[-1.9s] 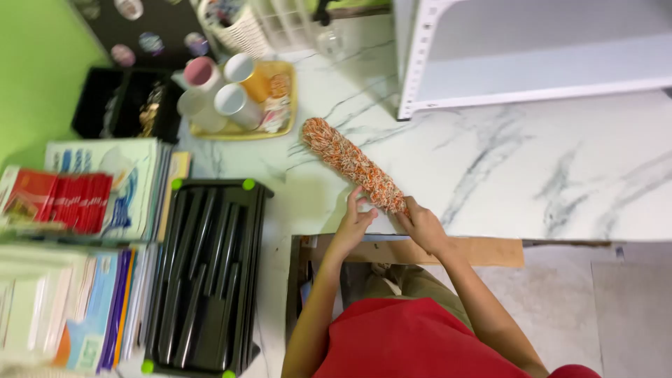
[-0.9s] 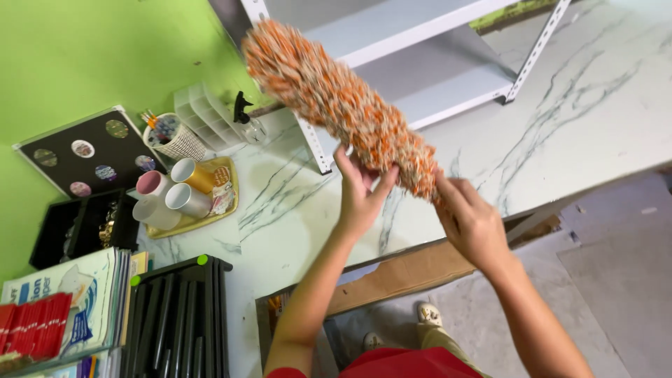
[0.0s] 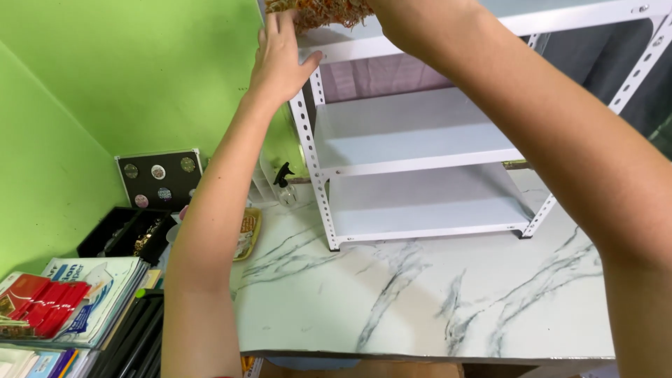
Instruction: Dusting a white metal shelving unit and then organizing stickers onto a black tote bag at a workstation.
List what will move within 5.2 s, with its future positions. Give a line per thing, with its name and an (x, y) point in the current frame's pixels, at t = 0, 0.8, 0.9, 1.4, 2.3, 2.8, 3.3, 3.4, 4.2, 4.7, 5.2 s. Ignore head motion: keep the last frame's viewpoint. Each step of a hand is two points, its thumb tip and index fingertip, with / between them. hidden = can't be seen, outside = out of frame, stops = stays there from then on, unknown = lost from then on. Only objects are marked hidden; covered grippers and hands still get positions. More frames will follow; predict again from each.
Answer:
orange and white fluffy duster: (331, 11) (330, 21) outside outside (314, 9) outside outside outside outside outside outside
left hand: (320, 57)/(292, 10) (318, 64)/outside (319, 65)/outside outside outside (331, 16)/outside (381, 3)/outside outside outside outside outside
right hand: (392, 9)/(370, 3) (404, 15)/(387, 4) (418, 3)/outside outside (345, 20)/(338, 14) outside outside outside outside outside outside

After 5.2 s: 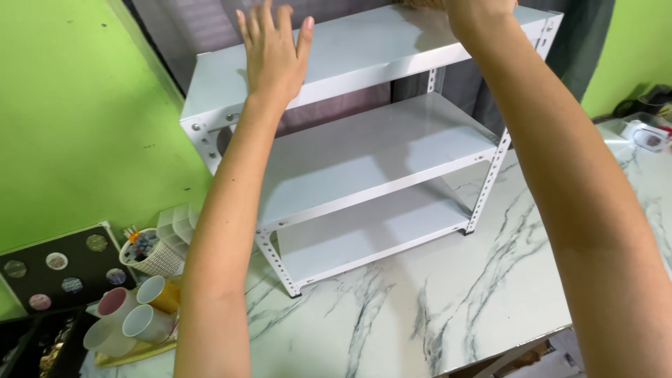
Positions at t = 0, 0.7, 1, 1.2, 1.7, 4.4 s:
orange and white fluffy duster: (425, 3) (399, 15) (401, 16) outside outside (376, 32)
left hand: (312, 25)/(291, 14) (366, 2)/outside (392, 19)/(374, 13) (396, 20)/(377, 21) (402, 24)/(376, 30) (254, 28)/outside
right hand: (428, 17)/(428, 9) (445, 13)/(441, 9) (459, 11)/(448, 5) (507, 7)/outside outside (441, 50)/(421, 42)

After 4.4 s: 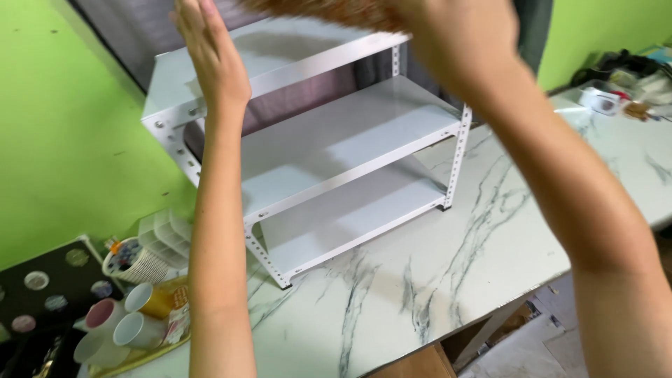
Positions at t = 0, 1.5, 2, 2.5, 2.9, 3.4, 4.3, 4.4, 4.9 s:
orange and white fluffy duster: (326, 8) hidden hidden hidden (518, 138) (343, 184) (280, 198) (308, 221) (327, 160)
left hand: (207, 13)/outside (327, 29)/(310, 7) (337, 30)/(315, 16) (374, 56)/(368, 36) (392, 161)/(393, 151) (326, 216)/(324, 205) (203, 241)/(191, 230) (203, 241)/(192, 230) (231, 228)/(211, 216)

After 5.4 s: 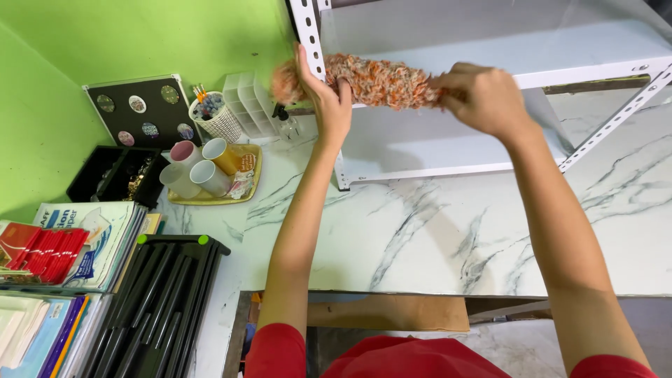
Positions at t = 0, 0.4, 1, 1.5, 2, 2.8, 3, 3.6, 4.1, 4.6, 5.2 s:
orange and white fluffy duster: (365, 82) (361, 76) (355, 25) (401, 16) (369, 38) (499, 40) (493, 29) (534, 15) (650, 4) outside (655, 30)
left hand: (339, 78)/(299, 49) (360, 86)/(357, 62) (370, 69)/(347, 40) (366, 65)/(348, 41) (369, 67)/(352, 43) (371, 79)/(358, 51) (376, 72)/(362, 44) (468, 56)/(463, 22) (480, 67)/(476, 30) (500, 71)/(501, 32) (498, 71)/(497, 35)
right hand: (452, 85)/(443, 78) (425, 85)/(412, 75) (404, 67)/(397, 58) (424, 72)/(424, 63) (419, 79)/(417, 70) (530, 79)/(530, 70) (513, 84)/(504, 66) (552, 66)/(548, 56) (621, 65)/(632, 50) (617, 52)/(630, 35) (606, 84)/(625, 72)

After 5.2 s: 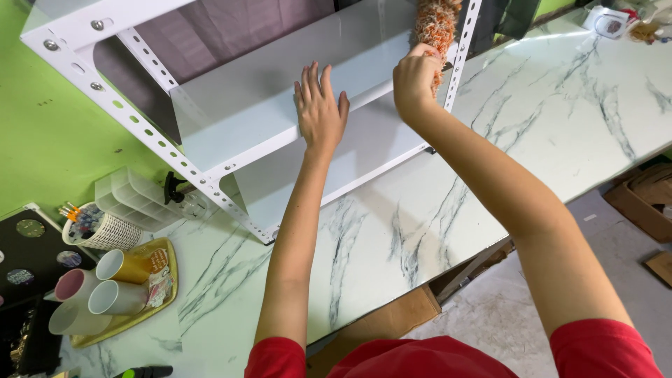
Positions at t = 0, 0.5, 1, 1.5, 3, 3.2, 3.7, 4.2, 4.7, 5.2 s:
orange and white fluffy duster: (436, 27) (432, 48) (443, 40) (442, 72) (323, 77) (450, 44) (442, 137) (311, 212) (271, 210) (291, 158)
left hand: (342, 94)/(325, 67) (374, 100)/(365, 68) (376, 111)/(368, 82) (377, 113)/(372, 84) (368, 109)/(348, 70) (361, 113)/(345, 76) (387, 191)/(381, 166) (333, 235)/(312, 219) (293, 241)/(277, 229) (289, 239)/(277, 226)
right hand: (426, 75)/(434, 62) (426, 113)/(435, 97) (428, 89)/(438, 74) (435, 139)/(439, 117) (403, 97)/(385, 91) (448, 83)/(445, 79) (459, 221)/(464, 204) (369, 254)/(362, 236) (327, 216)/(314, 209) (313, 196)/(308, 181)

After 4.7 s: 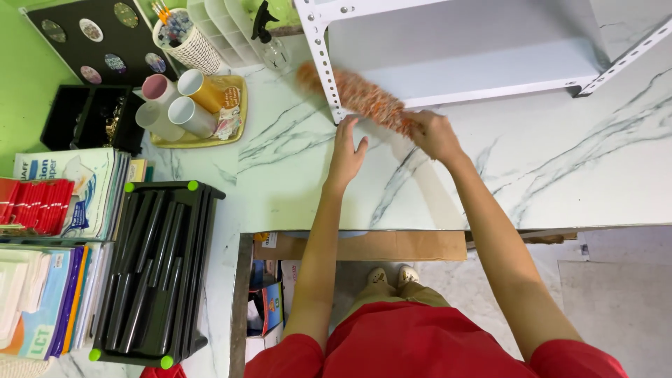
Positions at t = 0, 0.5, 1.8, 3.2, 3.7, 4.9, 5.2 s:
orange and white fluffy duster: (359, 97) (403, 42) (491, 34) (594, 42) (535, 84) (523, 129) (591, 174)
left hand: (366, 139)/(355, 120) (365, 135)/(357, 117) (394, 124)/(390, 105) (462, 119)/(463, 97) (453, 109)/(446, 81) (495, 159)/(497, 136) (509, 181)/(514, 168)
right hand: (415, 127)/(405, 114) (407, 98)/(410, 78) (481, 75)/(484, 64) (559, 77)/(565, 66) (517, 154)/(521, 135) (531, 194)/(535, 183) (572, 233)/(579, 224)

